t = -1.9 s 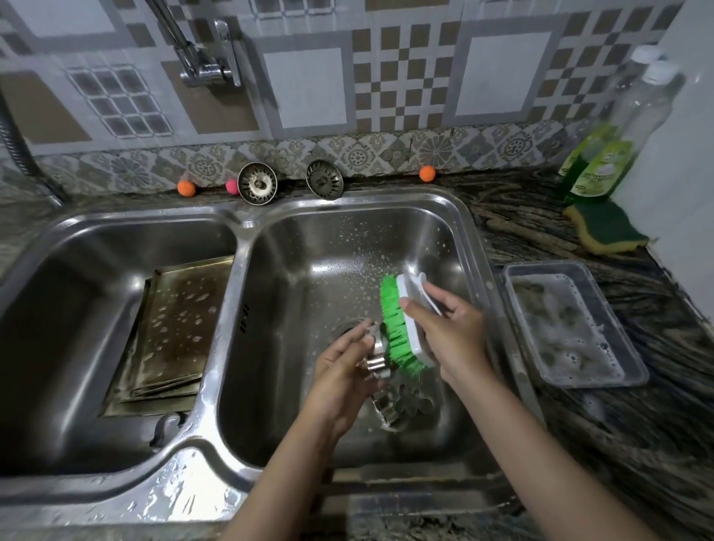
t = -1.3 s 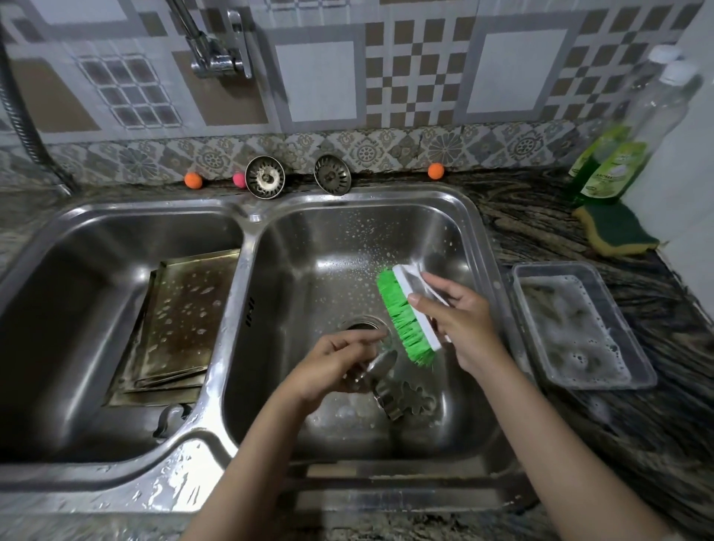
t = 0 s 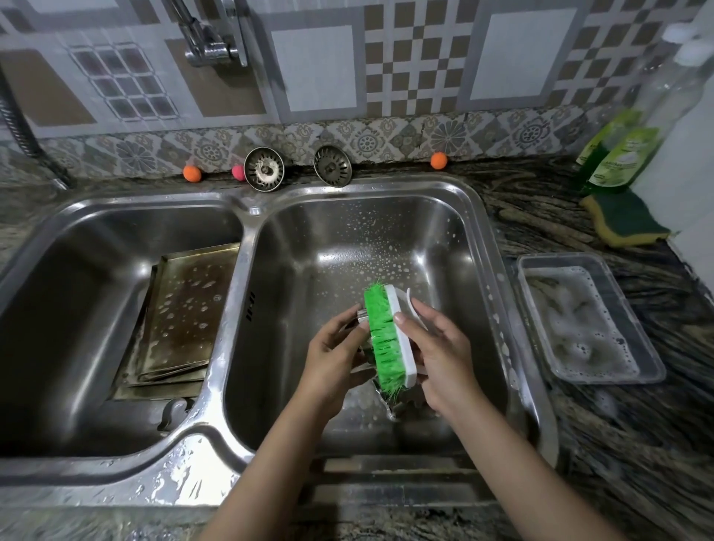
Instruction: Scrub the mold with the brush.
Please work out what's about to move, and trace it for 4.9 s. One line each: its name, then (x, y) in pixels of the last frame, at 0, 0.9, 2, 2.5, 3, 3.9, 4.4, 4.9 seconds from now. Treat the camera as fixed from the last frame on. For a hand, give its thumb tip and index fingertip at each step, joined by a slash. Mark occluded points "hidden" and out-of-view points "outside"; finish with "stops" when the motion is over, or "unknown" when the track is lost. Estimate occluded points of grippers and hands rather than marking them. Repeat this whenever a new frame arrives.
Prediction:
white scrub brush with green bristles: (390, 337) (394, 311) (398, 318) (435, 314) (486, 297) (586, 284) (434, 313) (393, 333)
rounded metal cookie mold: (364, 335) (353, 350) (178, 408) stops
small metal cookie mold: hidden hidden (348, 345) (370, 336) (375, 321) (405, 322) (404, 311) (369, 337)
left hand: (369, 324)/(368, 307) (348, 344)/(354, 323) (185, 329)/(183, 324) (378, 350)/(373, 342) (379, 333)/(381, 313) (410, 319)/(413, 306) (412, 312)/(418, 292) (377, 324)/(388, 309)
right hand: (397, 319)/(406, 297) (388, 290)/(410, 274) (393, 297)/(411, 281) (430, 296)/(452, 275) (486, 286)/(508, 256) (569, 282)/(598, 249) (423, 289)/(446, 274) (389, 307)/(405, 299)

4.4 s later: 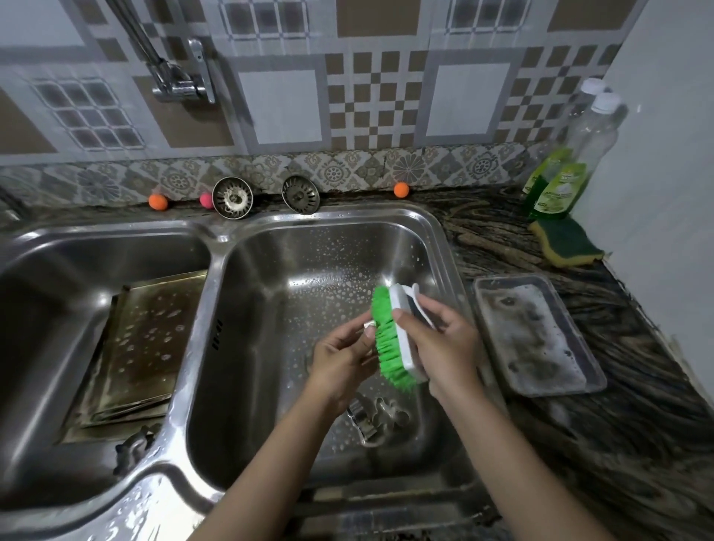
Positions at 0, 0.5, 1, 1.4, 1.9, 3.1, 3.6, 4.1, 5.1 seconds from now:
white scrub brush with green bristles: (397, 335) (360, 356) (368, 339) (359, 362) (358, 348) (350, 361) (365, 359) (400, 354) (521, 312)
small metal cookie mold: (369, 334) (337, 361) (332, 341) (332, 352) (335, 353) (122, 449) hidden hidden hidden
long metal cookie mold: (363, 422) (363, 422) (363, 422) (363, 422) (363, 422) (363, 422) (363, 422) (362, 424) (362, 352)
left hand: (378, 335)/(382, 315) (345, 348)/(355, 333) (333, 337)/(333, 326) (333, 332)/(332, 324) (341, 348)/(351, 336) (135, 430)/(137, 420) (183, 355)/(175, 351) (366, 430)/(352, 388) (363, 341)/(358, 325)
right hand: (386, 312)/(408, 297) (356, 331)/(372, 322) (370, 320)/(380, 307) (359, 341)/(371, 328) (357, 327)/(374, 314) (343, 338)/(360, 329) (359, 335)/(375, 326) (397, 331)/(413, 323) (509, 307)/(530, 282)

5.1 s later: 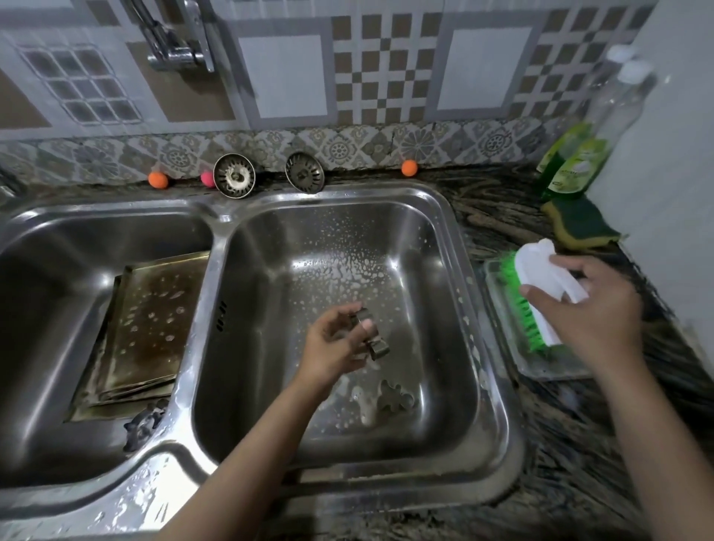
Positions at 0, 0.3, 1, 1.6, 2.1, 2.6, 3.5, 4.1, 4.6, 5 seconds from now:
white scrub brush with green bristles: (535, 294) (529, 305) (394, 322) (391, 305) (390, 308) (371, 326) (361, 342) (367, 332) (372, 328) (370, 339)
long metal cookie mold: (369, 335) (375, 341) (371, 335) (364, 343) (357, 354) (352, 343) (335, 340) (345, 362) (348, 363) (225, 343)
left hand: (371, 323)/(365, 307) (382, 333)/(374, 313) (373, 328)/(378, 302) (364, 341)/(365, 311) (359, 351)/(363, 320) (349, 328)/(340, 310) (342, 341)/(333, 309) (350, 365)/(352, 324) (352, 370)/(355, 327) (221, 352)/(225, 312)
right hand: (523, 290)/(546, 264) (514, 303)/(534, 279) (388, 306)/(410, 288) (384, 277)/(405, 271) (385, 283)/(405, 279) (376, 310)/(381, 296) (367, 324)/(381, 307) (368, 311)/(385, 297) (372, 307)/(389, 298) (372, 317)/(387, 308)

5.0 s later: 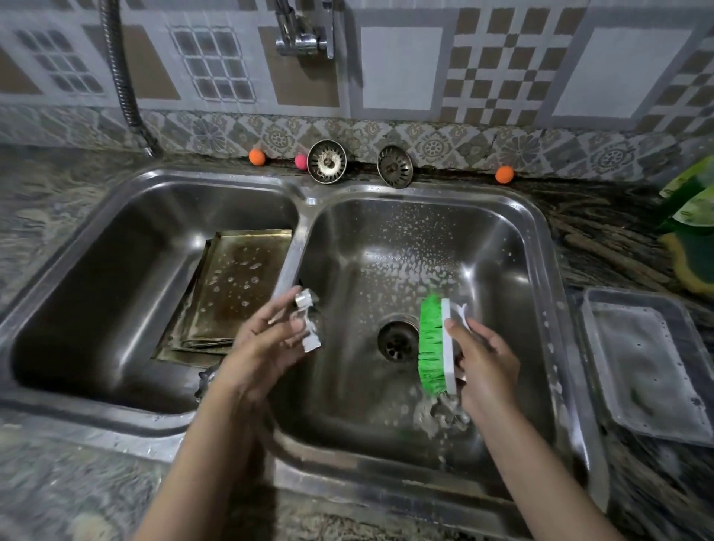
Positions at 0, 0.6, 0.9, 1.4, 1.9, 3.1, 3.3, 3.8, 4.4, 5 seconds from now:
white scrub brush with green bristles: (438, 345) (424, 365) (471, 352) (506, 350) (660, 334) (452, 326) (447, 339) (464, 337) (439, 357) (453, 356)
long metal cookie mold: (307, 320) (207, 378) hidden hidden hidden hidden hidden hidden hidden hidden
gingerbread-man metal cookie mold: (448, 414) (448, 414) (448, 414) (459, 404) (466, 374) (426, 357) (409, 340) (412, 352) (403, 350) (412, 358)
left hand: (307, 329)/(306, 291) (228, 366)/(214, 363) (317, 313)/(304, 296) (456, 413)/(452, 396) (474, 379)/(493, 362) (432, 360)/(438, 335) (413, 340)/(415, 319) (412, 345)/(422, 328) (416, 340)/(420, 332) (416, 361)/(424, 332)
right hand: (445, 323)/(460, 317) (425, 342)/(439, 329) (475, 328)/(488, 318) (515, 329)/(537, 319) (660, 314)/(700, 293) (450, 300)/(470, 294) (445, 313)/(462, 306) (467, 313)/(482, 310) (447, 338)/(459, 329) (451, 335)/(476, 329)

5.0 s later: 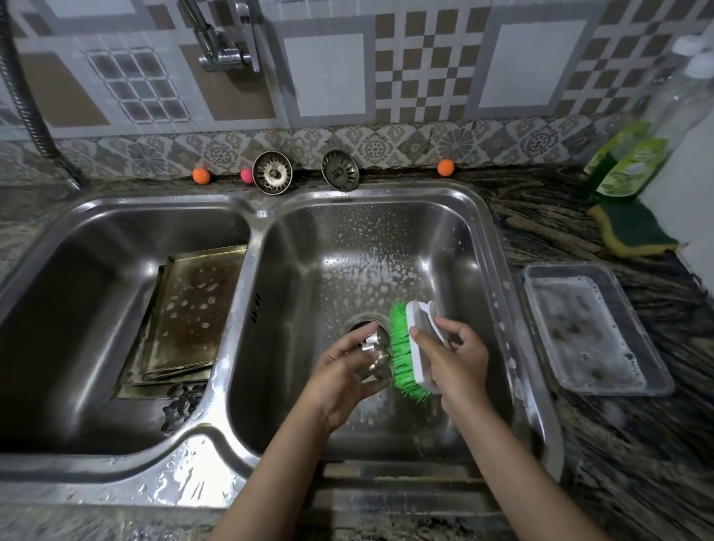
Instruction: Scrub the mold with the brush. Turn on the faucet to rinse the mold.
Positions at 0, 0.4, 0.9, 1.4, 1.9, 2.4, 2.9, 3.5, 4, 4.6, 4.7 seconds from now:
white scrub brush with green bristles: (414, 348) (401, 342) (405, 343) (355, 337) (315, 361) (393, 418) (614, 507) (619, 509) outside hidden hidden
gingerbread-man metal cookie mold: (376, 356) (382, 364) (385, 359) (190, 336) (186, 388) hidden hidden hidden hidden hidden hidden
left hand: (379, 359)/(384, 329) (394, 370)/(396, 335) (394, 363)/(394, 331) (201, 335)/(183, 303) (191, 386)/(190, 367) (270, 364)/(230, 319) (275, 368)/(233, 320) (268, 366)/(231, 322) (165, 408)/(155, 368) outside outside
right hand: (409, 328)/(432, 319) (402, 321)/(418, 312) (408, 315)/(425, 314) (362, 310)/(380, 303) (327, 331)/(346, 321) (391, 389)/(412, 368) (576, 466)/(609, 451) (598, 467)/(624, 439) (409, 472)/(435, 433) (194, 115)/(208, 81) (211, 75)/(224, 38)

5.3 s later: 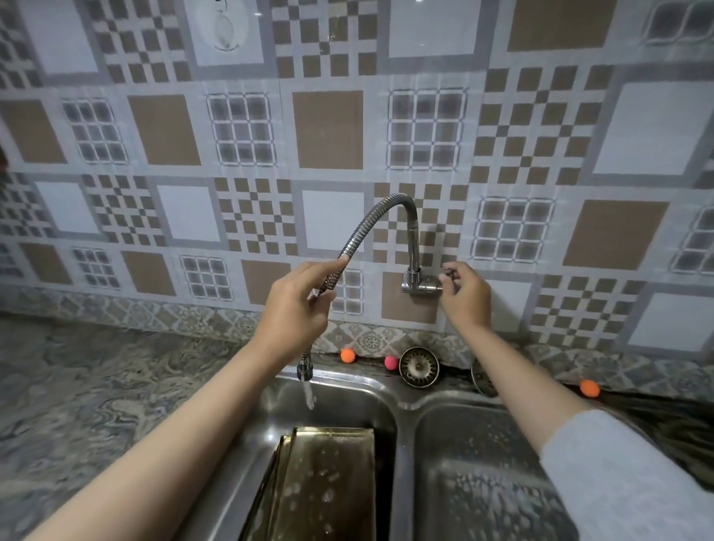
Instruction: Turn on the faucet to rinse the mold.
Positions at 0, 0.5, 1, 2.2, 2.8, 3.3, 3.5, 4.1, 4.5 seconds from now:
gingerbread-man metal cookie mold: hidden hidden hidden (313, 434) (315, 434) (304, 426) (303, 428) (294, 421) (325, 423)
chrome faucet lever: (448, 280) (450, 291) (441, 296) stops
left hand: (330, 293)/(345, 258) (328, 294)/(341, 255) outside/(302, 517) (307, 430)/(317, 413) (315, 421)/(318, 417) (299, 414)/(299, 412) (296, 419)/(296, 418) (289, 415)/(286, 414) (318, 416)/(313, 417)
right hand: (445, 277)/(444, 269) (441, 310)/(442, 292) outside (300, 458)/(321, 419) (319, 441)/(328, 413) (310, 429)/(315, 407) (313, 432)/(314, 410) (303, 429)/(304, 415) (336, 436)/(341, 421)

